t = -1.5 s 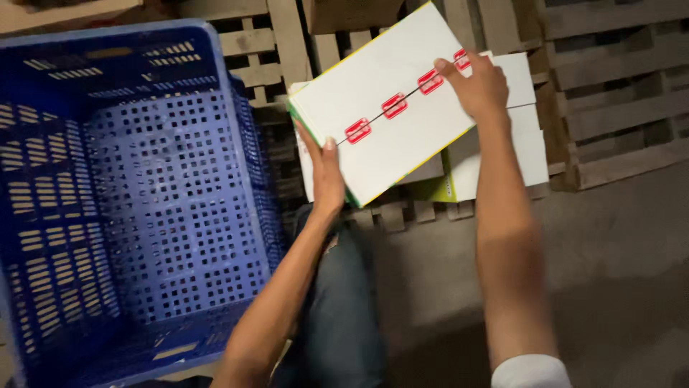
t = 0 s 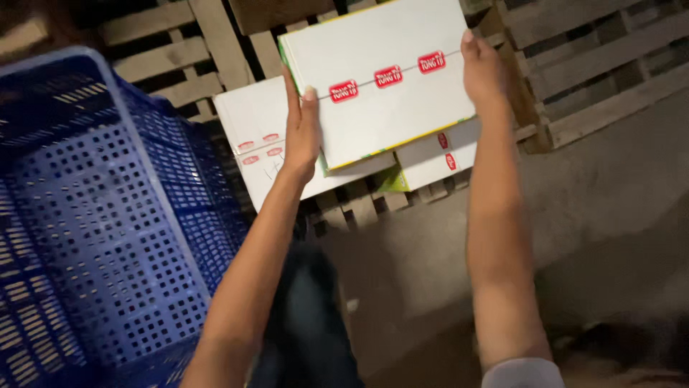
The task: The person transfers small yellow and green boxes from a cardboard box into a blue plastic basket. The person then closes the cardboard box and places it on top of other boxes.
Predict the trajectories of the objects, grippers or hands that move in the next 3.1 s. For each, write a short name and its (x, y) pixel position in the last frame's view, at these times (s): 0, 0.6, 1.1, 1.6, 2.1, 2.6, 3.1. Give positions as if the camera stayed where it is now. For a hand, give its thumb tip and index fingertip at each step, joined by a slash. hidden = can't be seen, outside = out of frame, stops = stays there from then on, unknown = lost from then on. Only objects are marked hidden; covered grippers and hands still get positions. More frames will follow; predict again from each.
left hand: (307, 91)/(283, 66) (313, 91)/(278, 55) (331, 120)/(322, 88) (332, 124)/(322, 93) (309, 188)/(315, 146) (155, 307)/(151, 300) (132, 342)/(127, 315)
right hand: (469, 31)/(467, 39) (475, 22)/(464, 51) (461, 36)/(483, 22) (387, 88)/(402, 59) (319, 205)/(308, 176) (213, 257)/(198, 238) (196, 278)/(174, 271)

